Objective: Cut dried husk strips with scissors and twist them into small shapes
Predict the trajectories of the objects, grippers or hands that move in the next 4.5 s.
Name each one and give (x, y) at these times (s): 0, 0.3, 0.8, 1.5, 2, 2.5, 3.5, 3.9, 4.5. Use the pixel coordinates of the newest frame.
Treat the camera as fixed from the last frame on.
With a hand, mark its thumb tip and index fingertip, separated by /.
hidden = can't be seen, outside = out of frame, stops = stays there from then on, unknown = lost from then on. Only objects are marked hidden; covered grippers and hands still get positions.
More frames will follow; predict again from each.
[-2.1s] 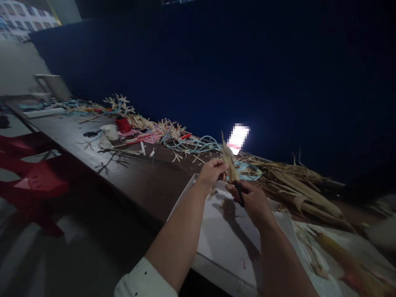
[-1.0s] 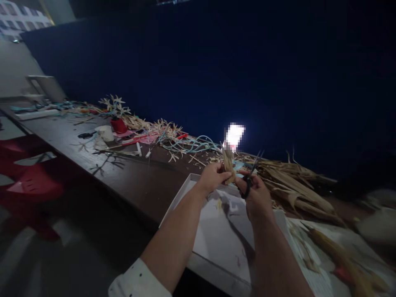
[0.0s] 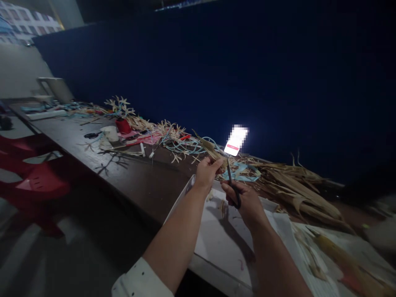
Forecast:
black scissors: (231, 182) (231, 182) (231, 182) (232, 182) (232, 182) (232, 182) (237, 180) stops
dried husk leaf: (212, 152) (213, 151) (215, 148) (219, 150) (219, 149) (218, 149) (234, 157) (239, 157) (237, 160)
left hand: (225, 159)/(222, 158) (224, 159)/(221, 159) (223, 159)/(223, 156) (226, 162)/(225, 164) (225, 162)/(225, 163) (226, 162)/(225, 163) (226, 165)/(229, 164) (229, 166)/(232, 166) (225, 163)/(225, 164)
right hand: (222, 184)/(220, 184) (223, 185)/(221, 186) (225, 185)/(222, 181) (223, 186)/(222, 182) (223, 186)/(222, 183) (223, 184)/(222, 184) (229, 183)/(226, 179) stops

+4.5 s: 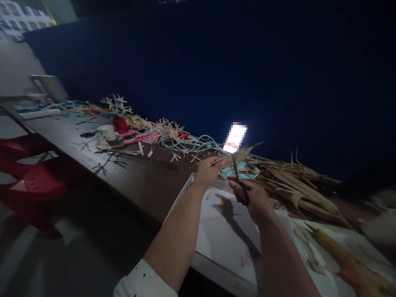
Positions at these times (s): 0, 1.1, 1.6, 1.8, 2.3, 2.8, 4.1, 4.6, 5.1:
black scissors: (238, 178) (236, 180) (236, 181) (236, 181) (235, 181) (233, 181) (230, 181) stops
dried husk leaf: (237, 158) (227, 160) (227, 160) (227, 160) (229, 162) (226, 161) (225, 163) (223, 162) (221, 163)
left hand: (224, 161)/(225, 162) (219, 154)/(216, 155) (227, 161)/(224, 164) (228, 162)/(226, 165) (226, 160)/(223, 163) (222, 157)/(220, 161) (221, 160)/(221, 160) (218, 160)/(219, 158) (217, 160)/(219, 157)
right hand: (230, 181)/(227, 179) (229, 186)/(226, 181) (227, 186)/(225, 182) (228, 185)/(225, 181) (228, 185)/(226, 182) (226, 187)/(224, 184) (224, 188)/(221, 187) (222, 188)/(225, 192) (220, 191)/(225, 191)

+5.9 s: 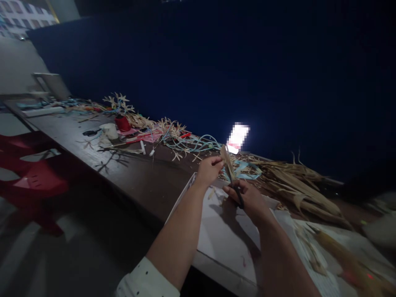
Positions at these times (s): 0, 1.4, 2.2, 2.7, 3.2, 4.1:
black scissors: (232, 180) (233, 181) (235, 181) (239, 182) (265, 175) (241, 179)
dried husk leaf: (228, 164) (229, 165) (230, 166) (236, 168) (243, 179) hidden
left hand: (224, 162)/(226, 160) (226, 165)/(228, 164) (226, 166)/(227, 163) (233, 172)/(236, 169) (233, 171)/(234, 169) (232, 166)/(233, 167)
right hand: (224, 188)/(229, 191) (227, 187)/(233, 191) (228, 188)/(232, 192) (230, 183)/(235, 186) (253, 173)/(256, 179) (233, 181)/(233, 179)

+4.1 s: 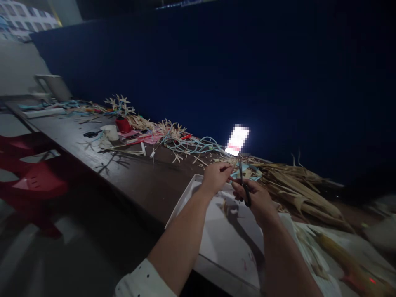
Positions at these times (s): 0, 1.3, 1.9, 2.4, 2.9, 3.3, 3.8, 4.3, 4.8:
black scissors: (242, 181) (280, 181) (247, 179) (238, 182) (276, 181) (291, 185) (303, 185) (307, 186) (302, 185)
small husk piece: (235, 167) (235, 167) (231, 163) (229, 162) (230, 162) (231, 163) (237, 166) (241, 168) (242, 167)
left hand: (232, 168)/(234, 169) (235, 168)/(235, 166) (230, 163)/(227, 162) (230, 161)/(226, 161) (231, 165)/(228, 163) (232, 164)/(229, 164) (237, 168)/(234, 167) (239, 176)/(238, 176) (239, 175)/(236, 172)
right hand: (234, 183)/(233, 181) (266, 174)/(268, 174) (237, 181)/(237, 180) (229, 187)/(228, 184) (262, 175)/(267, 172) (283, 175)/(290, 169) (299, 176)/(292, 171) (299, 179)/(288, 177) (295, 178)/(288, 176)

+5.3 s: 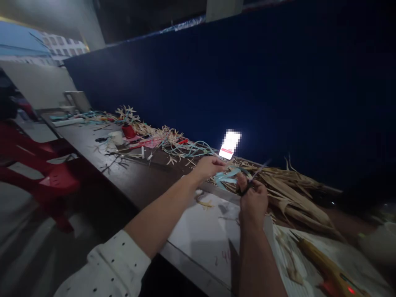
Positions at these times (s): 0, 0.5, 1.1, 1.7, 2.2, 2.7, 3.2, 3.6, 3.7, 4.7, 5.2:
black scissors: (252, 179) (234, 178) (230, 179) (221, 181) (217, 182) (216, 182) (220, 179) (221, 179) (221, 179) (216, 181) (217, 181)
small husk piece: (226, 167) (219, 163) (217, 164) (213, 161) (212, 162) (211, 163) stops
left hand: (226, 169)/(226, 166) (217, 164)/(218, 162) (215, 161)/(215, 160) (210, 159)/(210, 156) (211, 161)/(210, 153) (212, 162)/(209, 161) (213, 163)/(210, 162) (214, 165)/(209, 165) (216, 165)/(211, 164) (213, 160)/(211, 161) (215, 163)/(212, 165)
right hand: (239, 176)/(248, 177) (223, 178)/(227, 171) (219, 179)/(222, 171) (211, 183)/(212, 175) (208, 185)/(208, 179) (206, 187)/(207, 181) (209, 182)/(210, 177) (212, 181)/(212, 175) (212, 181)/(211, 176) (209, 185)/(206, 178) (208, 185)/(206, 180)

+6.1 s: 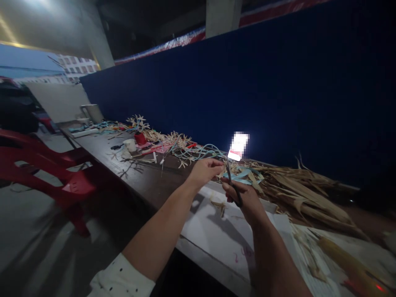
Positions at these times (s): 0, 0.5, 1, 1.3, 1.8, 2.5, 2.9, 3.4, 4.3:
black scissors: (231, 181) (234, 179) (234, 179) (229, 180) (226, 183) (226, 183) (235, 179) (233, 179) (239, 177)
small husk piece: (225, 168) (222, 168) (219, 162) (218, 162) (220, 165) (219, 167) (219, 168) stops
left hand: (226, 167)/(225, 166) (223, 168)/(224, 167) (220, 165)/(220, 157) (219, 163)/(217, 156) (220, 164)/(218, 160) (220, 165)/(219, 162) (220, 165)/(218, 163) (220, 167)/(218, 165) (222, 169)/(221, 163)
right hand: (224, 184)/(221, 179) (226, 182)/(224, 179) (226, 180)/(225, 179) (222, 185)/(220, 180) (220, 188)/(217, 183) (218, 189)/(217, 184) (226, 180)/(225, 177) (224, 181)/(224, 179) (229, 179)/(230, 174)

